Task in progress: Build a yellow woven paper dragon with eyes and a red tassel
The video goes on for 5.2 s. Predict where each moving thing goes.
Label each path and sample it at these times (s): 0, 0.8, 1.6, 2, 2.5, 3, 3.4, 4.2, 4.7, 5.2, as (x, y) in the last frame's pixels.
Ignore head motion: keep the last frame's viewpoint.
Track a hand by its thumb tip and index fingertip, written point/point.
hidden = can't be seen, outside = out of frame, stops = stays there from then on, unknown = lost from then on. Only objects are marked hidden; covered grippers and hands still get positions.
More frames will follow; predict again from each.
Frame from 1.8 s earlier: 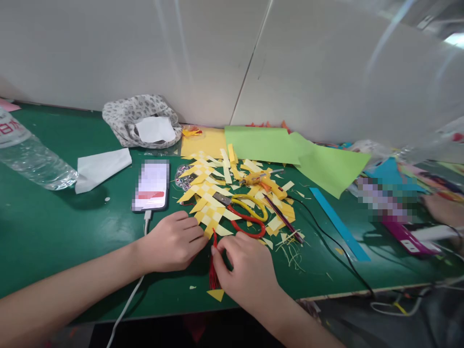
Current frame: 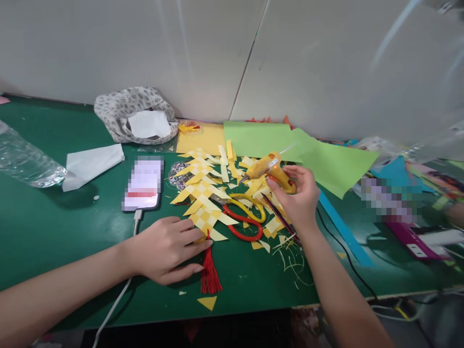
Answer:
yellow hot glue gun: (267, 169) (227, 197) (228, 197) (229, 197) stops
right hand: (269, 181)/(284, 168) (240, 206)/(247, 202) (244, 204)/(254, 207) (245, 203)/(257, 209) (243, 204)/(256, 210) (244, 203)/(256, 211) (248, 202)/(262, 210) (248, 205)/(261, 213) (248, 203)/(265, 215) (247, 204)/(266, 215)

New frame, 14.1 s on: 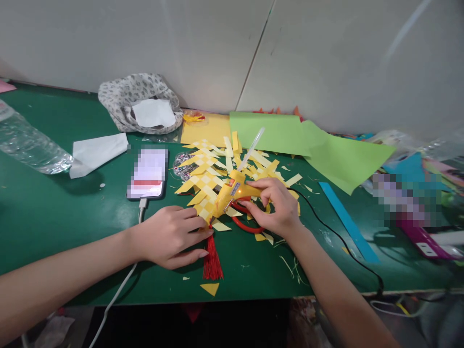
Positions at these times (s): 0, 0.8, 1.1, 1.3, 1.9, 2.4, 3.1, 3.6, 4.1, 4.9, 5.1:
yellow hot glue gun: (233, 189) (259, 175) (264, 169) (272, 163) (281, 160) (273, 164) (269, 176) (275, 183) stops
small red string loop: hidden hidden hidden hidden hidden hidden (161, 205) (198, 223) (203, 271) (210, 266) (216, 251)
left hand: (205, 251)/(214, 234) (203, 251)/(216, 235) (202, 238)/(202, 237) (200, 234)/(191, 239) (184, 189)/(179, 196) (184, 191)/(178, 195) (168, 203)/(166, 216) (200, 222)/(194, 230) (196, 274)/(207, 255) (215, 262)/(214, 253) (219, 247)/(216, 236)
right hand: (247, 201)/(266, 207) (262, 188)/(287, 194) (265, 183)/(288, 187) (271, 177)/(292, 180) (282, 171)/(302, 175) (276, 174)/(295, 177) (275, 184)/(291, 186) (194, 253)/(201, 233) (216, 277)/(206, 285) (218, 292)/(206, 294) (221, 277)/(213, 277)

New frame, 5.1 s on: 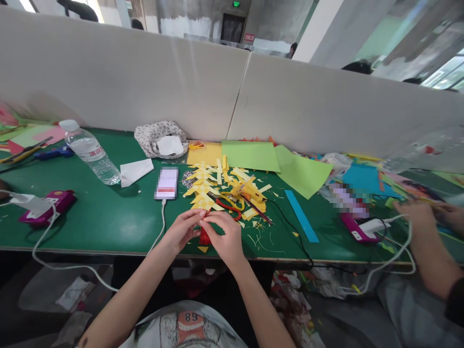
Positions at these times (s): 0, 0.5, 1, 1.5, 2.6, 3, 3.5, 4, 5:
small red string loop: (204, 215) (208, 205) (207, 201) (203, 203) (207, 194) (209, 191) (209, 149) (207, 150) (204, 159)
left hand: (205, 213)/(206, 212) (206, 204)/(204, 204) (204, 204)/(205, 202) (199, 202)/(199, 206) (205, 195)/(205, 199) (209, 189)/(209, 194) (208, 146)/(208, 152) (204, 149)/(204, 152) (201, 159)/(202, 160)
right hand: (205, 222)/(201, 222) (212, 208)/(210, 209) (211, 200)/(212, 202) (208, 203)/(210, 204) (213, 191)/(213, 194) (209, 192)/(207, 182) (209, 146)/(210, 149) (208, 146)/(210, 152) (204, 159)/(205, 159)

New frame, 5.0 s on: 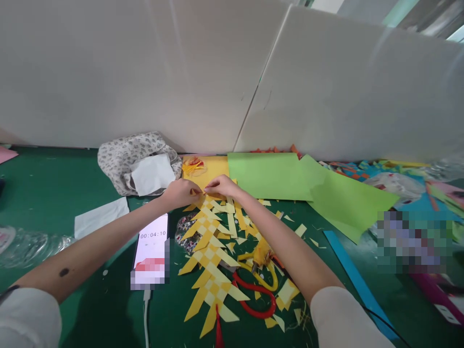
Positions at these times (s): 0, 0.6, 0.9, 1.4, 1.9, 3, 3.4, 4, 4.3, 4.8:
yellow hot glue gun: (261, 253) (261, 253) (261, 253) (261, 253) (261, 253) (265, 247) (270, 249) (248, 189) (230, 174) (221, 173)
left hand: (199, 195)/(201, 194) (201, 194)/(202, 195) (197, 197)/(203, 196) (195, 196)/(202, 195) (197, 196)/(204, 196) (217, 242)/(218, 240) (226, 295)/(229, 292) (240, 180)/(237, 178) (229, 163)/(236, 156) (233, 153)/(229, 156)
right hand: (204, 192)/(205, 190) (204, 193)/(204, 192) (204, 193)/(204, 191) (203, 188)/(203, 188) (203, 192)/(210, 193) (268, 236)/(269, 232) (279, 269)/(281, 255) (265, 206)/(269, 183) (241, 180)/(242, 168) (229, 178)/(231, 171)

